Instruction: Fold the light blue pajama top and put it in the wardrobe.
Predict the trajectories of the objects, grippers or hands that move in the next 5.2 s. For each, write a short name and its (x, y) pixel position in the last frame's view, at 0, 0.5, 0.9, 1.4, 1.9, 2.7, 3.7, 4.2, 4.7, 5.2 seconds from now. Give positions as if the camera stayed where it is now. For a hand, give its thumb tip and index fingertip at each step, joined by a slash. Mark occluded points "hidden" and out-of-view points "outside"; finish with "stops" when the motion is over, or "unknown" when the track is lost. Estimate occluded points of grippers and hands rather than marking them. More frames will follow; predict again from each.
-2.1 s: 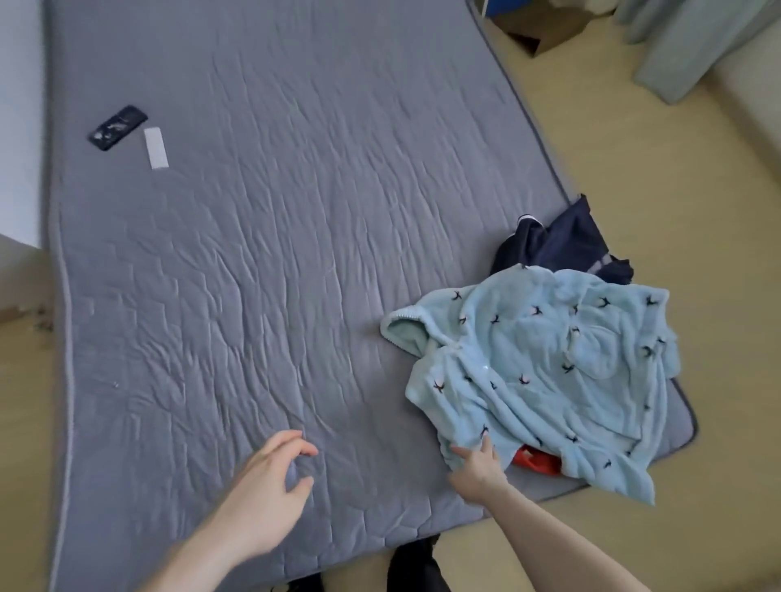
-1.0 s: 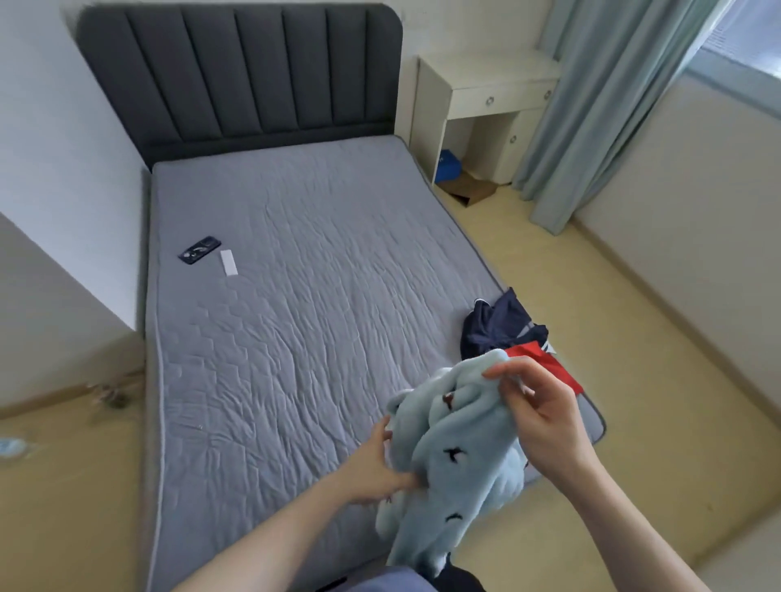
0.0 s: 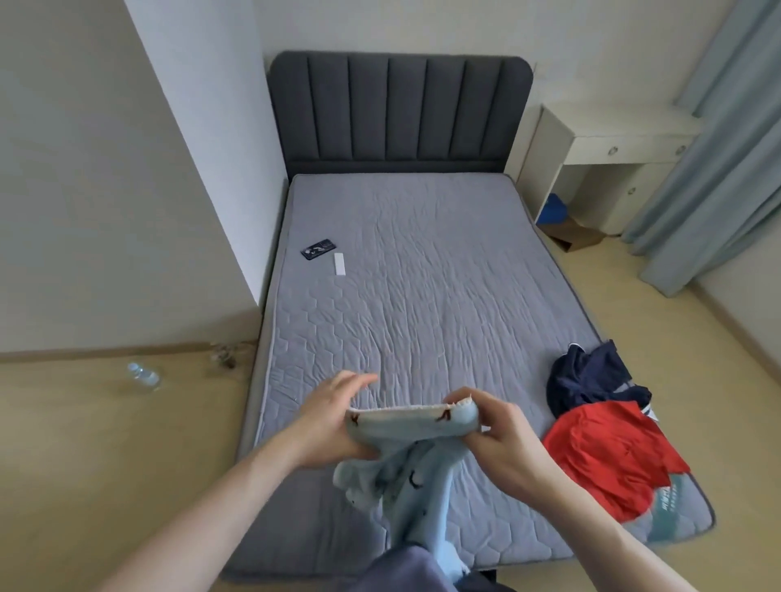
light blue fleece pajama top: (412, 470) (423, 454) (424, 462) (407, 439) (400, 335) (411, 324) (384, 423) stops
left hand: (386, 457)/(379, 380) (382, 449)/(388, 437) (354, 421)/(363, 420) (315, 422)/(311, 413) (302, 242)/(305, 239) (341, 351)/(367, 350) (399, 491)/(388, 471) (423, 536)/(434, 512) (321, 489)/(302, 498) (335, 456)/(327, 454)
right hand: (468, 432)/(446, 419) (467, 418)/(453, 409) (491, 418)/(475, 406) (517, 388)/(520, 394) (543, 231)/(539, 225) (531, 334)/(519, 328) (450, 490)/(448, 475) (463, 551)/(464, 552) (407, 497)/(400, 491) (405, 507)/(405, 487)

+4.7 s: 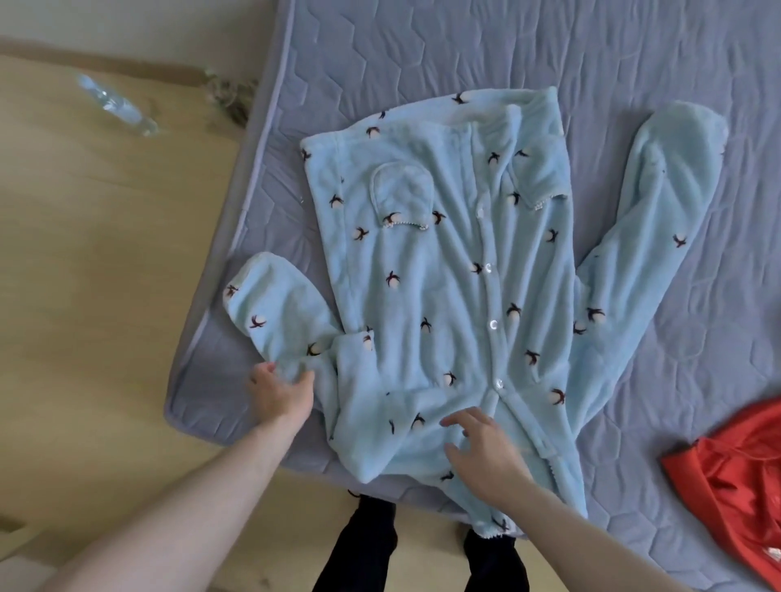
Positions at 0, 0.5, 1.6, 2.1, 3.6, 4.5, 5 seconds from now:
light blue fleece pajama top: (451, 299) (450, 299) (589, 271) (547, 284) (514, 287) (513, 283) (535, 264)
left hand: (309, 369)/(278, 371) (336, 336)/(325, 325) outside (557, 285)/(551, 263) (547, 230)/(483, 188) unknown
right hand: (448, 441)/(439, 422) (439, 459)/(451, 416) (723, 326)/(709, 323) (636, 351)/(660, 327) (539, 325)/(554, 297) (695, 157)/(745, 149) (662, 212)/(676, 179)

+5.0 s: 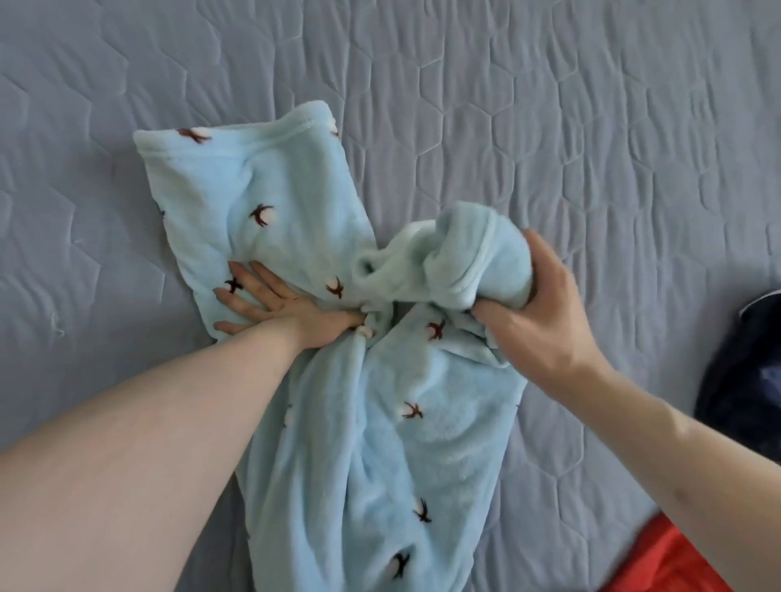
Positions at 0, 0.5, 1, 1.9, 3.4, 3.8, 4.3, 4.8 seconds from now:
light blue fleece pajama top: (354, 366) (335, 457) (305, 511) (313, 517) outside outside (246, 439) (269, 416)
left hand: (370, 280)/(245, 263) (329, 350)/(253, 281) outside outside outside outside (127, 330)/(156, 360) (215, 441)/(224, 414)
right hand: (474, 307)/(480, 257) outside outside outside outside outside (330, 347)/(366, 325) (362, 434)/(360, 414)

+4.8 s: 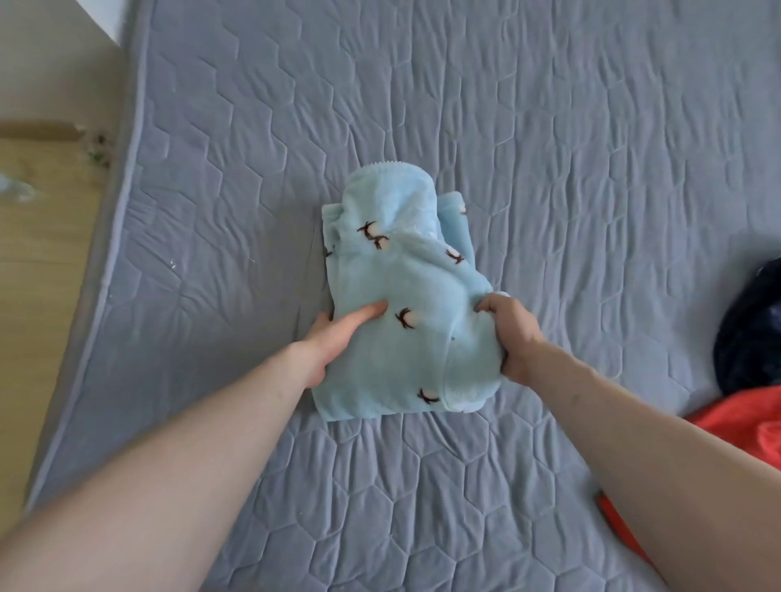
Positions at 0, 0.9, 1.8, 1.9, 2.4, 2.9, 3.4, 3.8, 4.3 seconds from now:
light blue fleece pajama top: (409, 305) (428, 463) (437, 481) (434, 477) (450, 518) hidden hidden hidden hidden
left hand: (390, 306)/(366, 315) (453, 548)/(446, 543) (367, 470)/(364, 423) (365, 449)/(346, 405) (357, 510)/(347, 468) unknown
right hand: (472, 316)/(466, 309) (465, 387)/(455, 388) (503, 476)/(521, 464) (507, 473)/(520, 463) (522, 501)/(528, 484) unknown

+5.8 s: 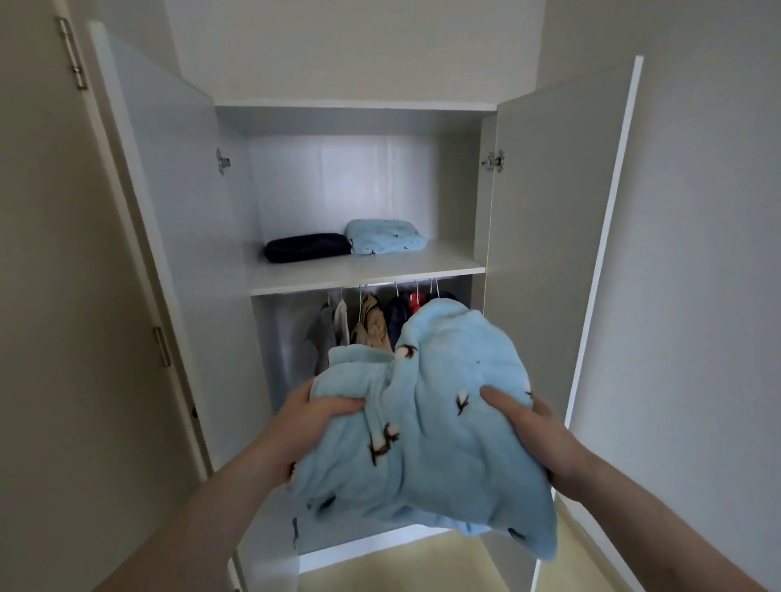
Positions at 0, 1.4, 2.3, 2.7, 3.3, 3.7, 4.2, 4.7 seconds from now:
light blue fleece pajama top: (433, 427) (409, 231) (418, 234) (428, 234) (437, 227) (449, 226) stops
left hand: (365, 403)/(360, 377) (383, 220)/(381, 230) (398, 217)/(400, 228) (406, 218)/(408, 226) (421, 224)/(422, 230) (393, 240)/(391, 228) (380, 244)/(376, 239) (378, 244)/(376, 236)
right hand: (481, 389)/(477, 386) (426, 206)/(434, 217) (423, 238)/(430, 232) (433, 235)/(440, 229) (418, 242)/(434, 223) (444, 240)/(456, 229) (424, 237)/(438, 222) (424, 241)/(437, 229)

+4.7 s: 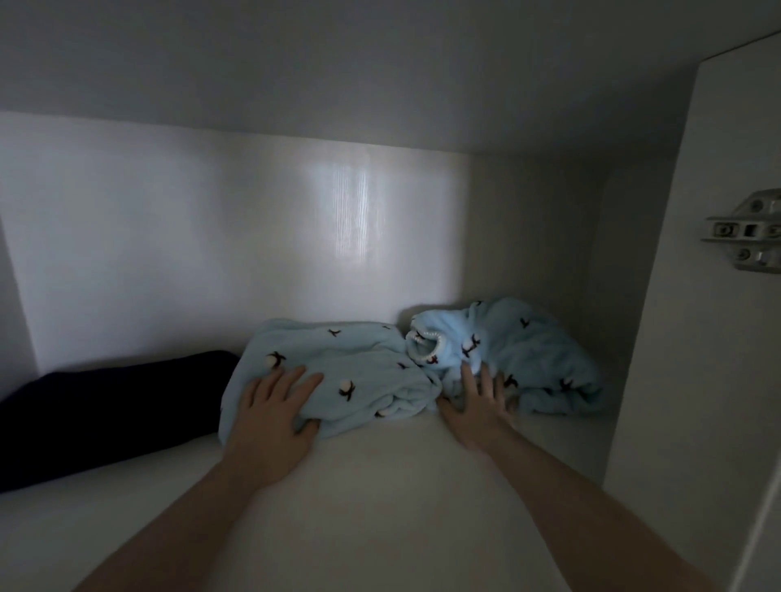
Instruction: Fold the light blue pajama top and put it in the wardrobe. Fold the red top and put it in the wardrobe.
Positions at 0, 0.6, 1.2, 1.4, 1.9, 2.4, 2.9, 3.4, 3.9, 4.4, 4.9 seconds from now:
left hand: (315, 417)/(316, 381) (316, 448)/(322, 382) outside unknown
right hand: (437, 394)/(467, 359) (420, 479)/(449, 436) unknown

